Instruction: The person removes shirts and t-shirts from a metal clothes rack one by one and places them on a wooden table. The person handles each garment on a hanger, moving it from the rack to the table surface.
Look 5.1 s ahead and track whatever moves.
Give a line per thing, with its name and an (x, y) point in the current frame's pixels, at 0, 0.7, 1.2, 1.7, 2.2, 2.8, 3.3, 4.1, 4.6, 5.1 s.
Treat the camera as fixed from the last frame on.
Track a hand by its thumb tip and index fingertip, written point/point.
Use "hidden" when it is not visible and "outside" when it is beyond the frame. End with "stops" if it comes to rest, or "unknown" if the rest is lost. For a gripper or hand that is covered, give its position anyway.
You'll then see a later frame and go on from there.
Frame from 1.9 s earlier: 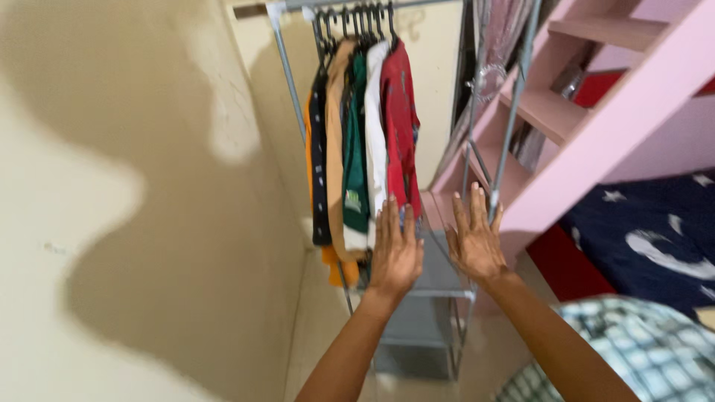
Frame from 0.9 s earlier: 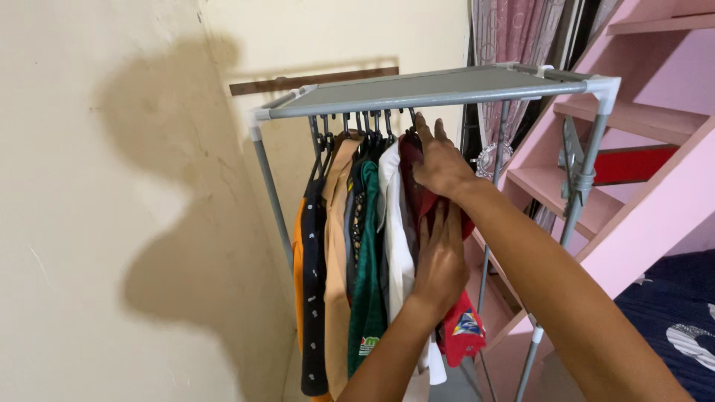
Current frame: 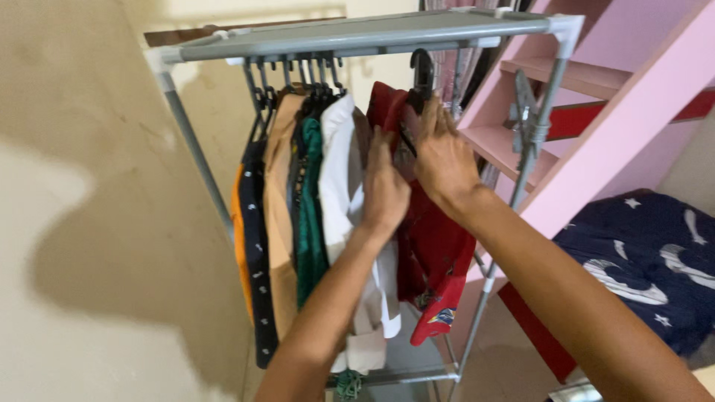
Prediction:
red patterned shirt on hanger: (427, 218) (623, 391) outside outside outside outside outside outside stops
left hand: (390, 169)/(383, 125) (484, 145)/(492, 129) outside outside outside outside outside outside (568, 267)/(569, 228) (403, 205)/(388, 162)
right hand: (435, 150)/(437, 87) (646, 245)/(679, 170) outside unknown

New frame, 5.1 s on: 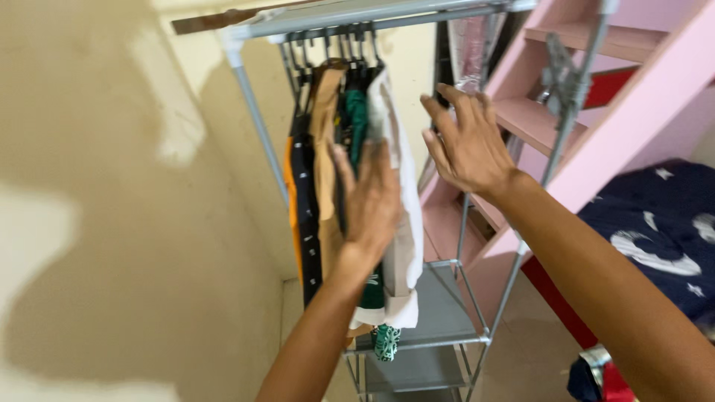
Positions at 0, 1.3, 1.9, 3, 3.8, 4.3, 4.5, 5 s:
white long-sleeved shirt on hanger: (400, 201) (434, 181) (527, 267) hidden outside outside outside outside
left hand: (400, 178)/(385, 140) (394, 144)/(385, 109) (512, 147)/(500, 135) unknown
right hand: (426, 132)/(423, 92) (438, 95)/(416, 48) (647, 215)/(642, 154) unknown

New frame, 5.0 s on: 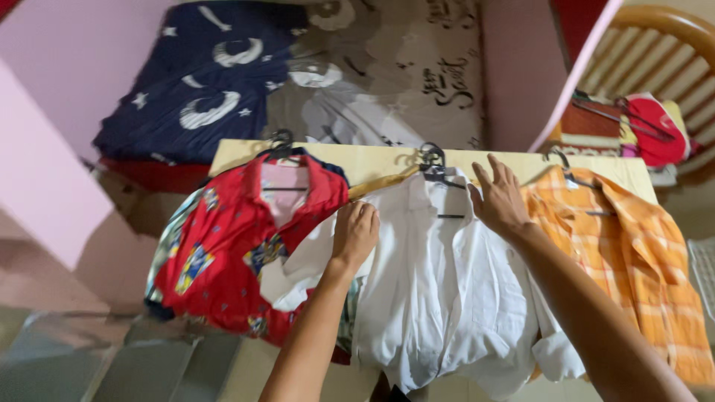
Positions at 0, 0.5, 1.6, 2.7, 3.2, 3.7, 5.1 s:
green jersey on hanger: hidden hidden outside outside hidden outside (259, 214)
left hand: (376, 213)/(372, 213) (211, 296)/(209, 294) outside outside outside outside (246, 161)/(237, 151)
right hand: (471, 186)/(475, 163) (269, 226)/(251, 197) outside outside outside outside (324, 156)/(338, 157)

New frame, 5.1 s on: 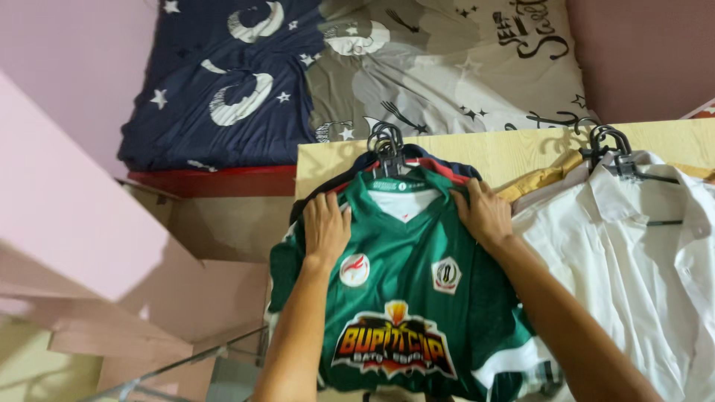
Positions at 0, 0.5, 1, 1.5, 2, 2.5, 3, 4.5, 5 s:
green jersey on hanger: (397, 290) (398, 283) (407, 291) (317, 251) stops
left hand: (348, 210)/(333, 199) (355, 207)/(335, 176) (359, 217)/(337, 186) outside/(159, 390) unknown
right hand: (452, 193)/(468, 189) (449, 191)/(447, 163) (461, 200)/(463, 173) (313, 258)/(318, 207) unknown

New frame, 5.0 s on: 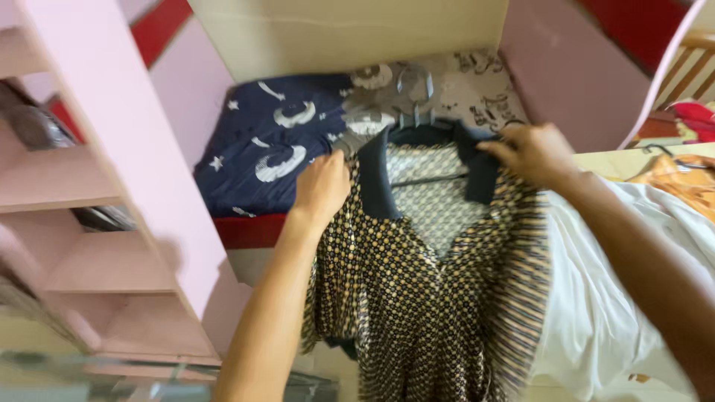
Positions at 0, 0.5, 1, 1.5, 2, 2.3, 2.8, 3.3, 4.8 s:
black and gold patterned shirt on hanger: (430, 279) (415, 262) (343, 258) stops
yellow and grey polo shirt on hanger: hidden hidden hidden hidden hidden hidden outside outside (423, 321)
left hand: (342, 165)/(338, 171) (358, 198)/(357, 187) (366, 185)/(349, 169) (200, 248)/(181, 235) unknown
right hand: (483, 150)/(502, 149) (451, 175)/(457, 170) (414, 150)/(420, 134) (210, 196)/(191, 167) unknown

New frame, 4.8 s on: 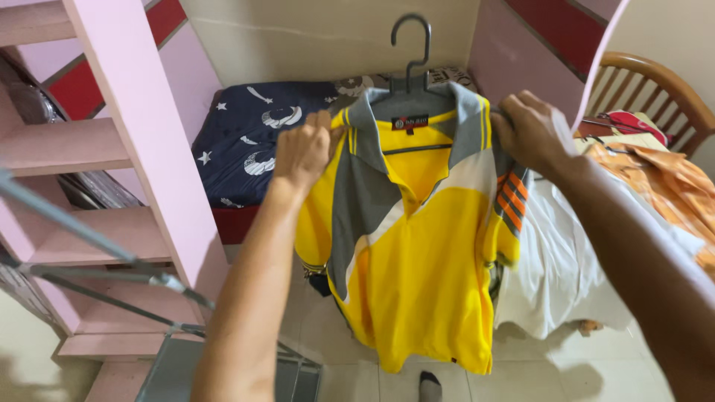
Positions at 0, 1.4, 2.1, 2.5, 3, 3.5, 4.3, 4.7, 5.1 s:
yellow and grey polo shirt on hanger: (413, 234) (410, 188) (407, 198) (413, 185) (415, 170) (422, 174) (431, 199) (444, 198) (444, 198)
left hand: (343, 124)/(324, 124) (350, 139)/(344, 138) (357, 155)/(349, 154) (360, 149)/(344, 137) (391, 182)/(375, 168) (406, 211)/(385, 194) (409, 253)/(389, 232) (309, 270)/(252, 262) (132, 397)/outside
right hand: (495, 117)/(506, 114) (433, 117)/(440, 121) (431, 139)/(432, 137) (430, 138)/(433, 122) (421, 167)/(425, 149) (438, 199)/(442, 174) (438, 228)/(442, 205) (336, 251)/(329, 215) (130, 351)/(78, 304)

